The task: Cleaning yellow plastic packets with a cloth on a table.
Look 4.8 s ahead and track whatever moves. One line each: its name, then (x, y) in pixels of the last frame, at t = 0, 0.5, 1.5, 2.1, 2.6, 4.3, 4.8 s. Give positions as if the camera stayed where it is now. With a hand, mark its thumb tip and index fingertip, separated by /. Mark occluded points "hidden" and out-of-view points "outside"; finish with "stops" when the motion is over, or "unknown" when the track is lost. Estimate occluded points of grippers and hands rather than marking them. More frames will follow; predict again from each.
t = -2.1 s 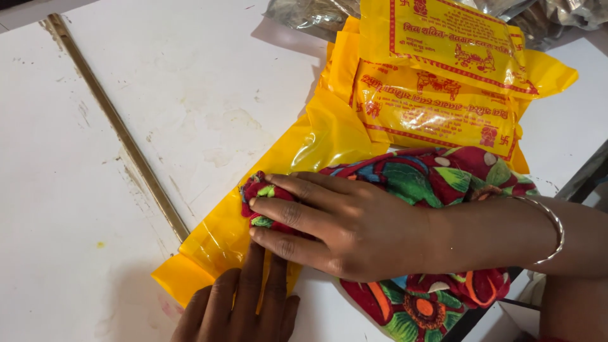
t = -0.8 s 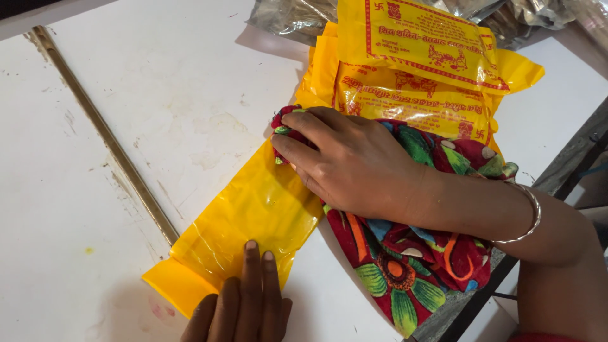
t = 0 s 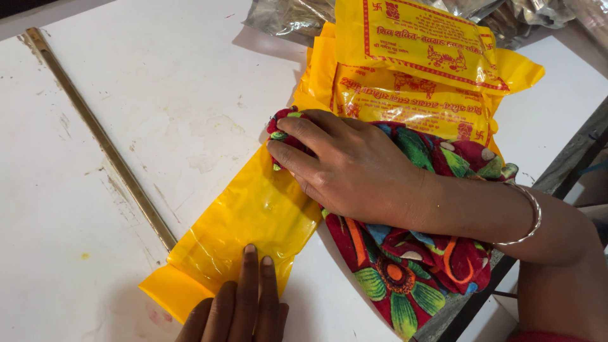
red floral cloth: (404, 217) (404, 216) (405, 218) (405, 218) (406, 218) (405, 234) (407, 229)
right hand: (305, 175)/(277, 144) (303, 176)/(277, 143) (304, 177)/(278, 144) (304, 177)/(278, 144) (305, 178)/(278, 144) (287, 264)/(252, 247) (290, 222)/(259, 197)

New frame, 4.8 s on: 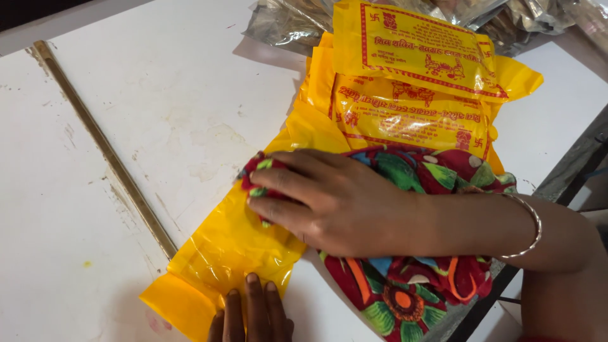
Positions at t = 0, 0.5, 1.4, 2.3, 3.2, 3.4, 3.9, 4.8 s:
red floral cloth: (404, 233) (403, 228) (404, 230) (404, 231) (406, 233) (407, 230) (407, 245) (401, 236)
yellow packet with plain back: (255, 219) (258, 219) (260, 219) (261, 218) (262, 217) (264, 214) (267, 210) (259, 216)
left hand: (281, 306)/(270, 285) (284, 306)/(268, 282) (282, 302)/(269, 283) (283, 302)/(269, 284) (285, 300)/(270, 283) (293, 307)/(272, 279) (306, 320)/(274, 276) (272, 290)/(260, 251)
right hand: (289, 227)/(257, 203) (294, 205)/(264, 177) (299, 203)/(266, 175) (293, 207)/(265, 180) (299, 202)/(269, 174) (301, 193)/(279, 164) (287, 260)/(252, 243) (305, 185)/(282, 148)

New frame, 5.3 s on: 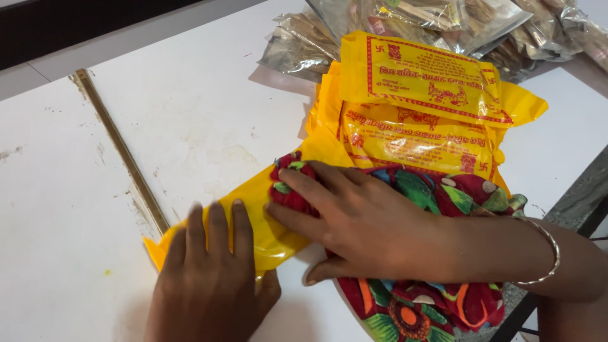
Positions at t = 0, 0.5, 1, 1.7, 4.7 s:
red floral cloth: (413, 247) (411, 238) (449, 205) (466, 189) (395, 230)
yellow packet with plain back: (257, 217) (223, 199) (305, 15) (417, 55) (392, 63)
left hand: (260, 262)/(231, 203) (225, 231)/(202, 201) (307, 255)/(308, 199) (323, 261)/(315, 214) (127, 227)/(56, 183)
right hand: (307, 278)/(274, 206) (299, 216)/(260, 200) (435, 89)/(411, 46) (457, 73)/(427, 54) (283, 211)/(259, 184)

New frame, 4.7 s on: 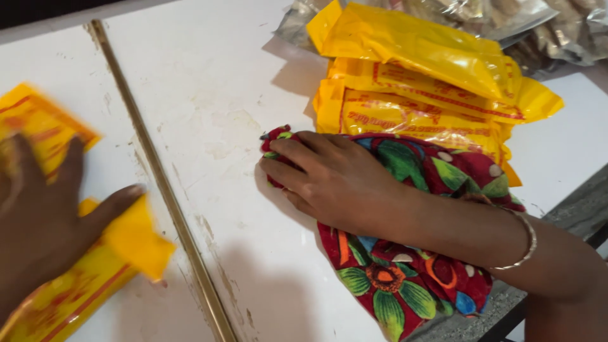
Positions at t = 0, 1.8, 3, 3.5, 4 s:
red floral cloth: (404, 228) (404, 224) (415, 230) (413, 232) (407, 240)
flat yellow packet with red print: (33, 138) (168, 135) stops
red-printed yellow packet with folded flap: (71, 280) (136, 264) stops
right hand: (289, 197)/(267, 166) (298, 206)/(275, 171) (298, 210)/(276, 174) (298, 209)/(273, 175) (294, 212)/(270, 179)

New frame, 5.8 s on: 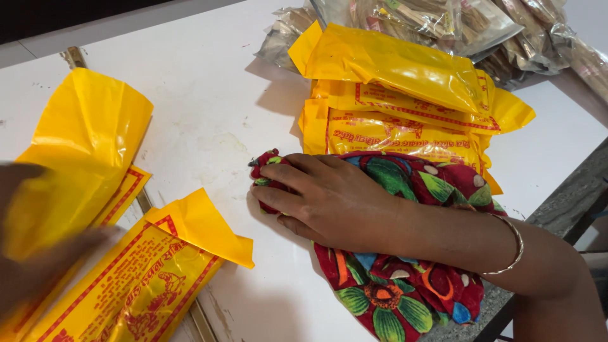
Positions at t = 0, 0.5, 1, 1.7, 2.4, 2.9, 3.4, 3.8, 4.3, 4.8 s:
red floral cloth: (394, 237) (395, 239) (400, 240) (390, 241) (389, 255) (387, 253) (374, 234) (389, 266) (381, 245) (378, 227)
red-printed yellow packet with folded flap: (138, 280) (170, 267) (220, 245) (231, 231) (259, 223) (257, 219) (254, 215) (251, 211) (249, 215) (249, 198)
plain yellow packet with wide open flap: (67, 190) (41, 221) stops
left hand: (100, 285)/(91, 211) (205, 271)/(181, 228) (247, 248)/(212, 209) (285, 284)/(242, 261) (285, 300)/(285, 274) unknown
right hand: (285, 222)/(259, 194) (291, 220)/(264, 188) (292, 220)/(271, 189) (280, 221)/(252, 187) (280, 239)/(248, 214) (269, 237)/(238, 222) (253, 172)/(230, 153) (257, 252)/(232, 227) (262, 183)/(239, 156) (273, 145)/(259, 124)

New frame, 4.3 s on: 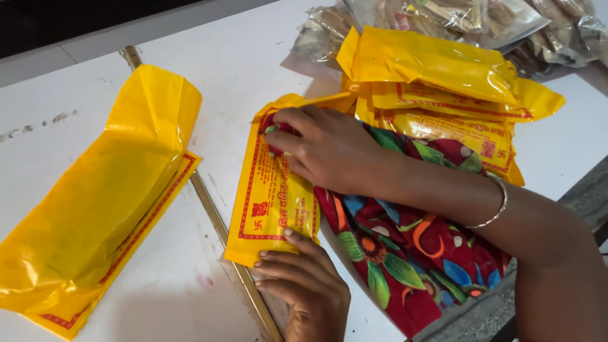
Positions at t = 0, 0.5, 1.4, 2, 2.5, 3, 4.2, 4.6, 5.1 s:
red floral cloth: (404, 219) (402, 205) (407, 238) (400, 245) (417, 243) (411, 236) (398, 232) (404, 234) (401, 242)
red-printed yellow packet with folded flap: (280, 185) (279, 171) hidden hidden (285, 187) (289, 188) (279, 157) (271, 151) (269, 157)
right hand: (291, 162)/(271, 136) (301, 129)/(288, 110) (285, 254)/(265, 236) (301, 178)/(274, 159) (296, 156)/(276, 130) (293, 154)/(278, 119) (275, 118)/(270, 106) (279, 105)/(273, 93) (279, 129)/(269, 110)

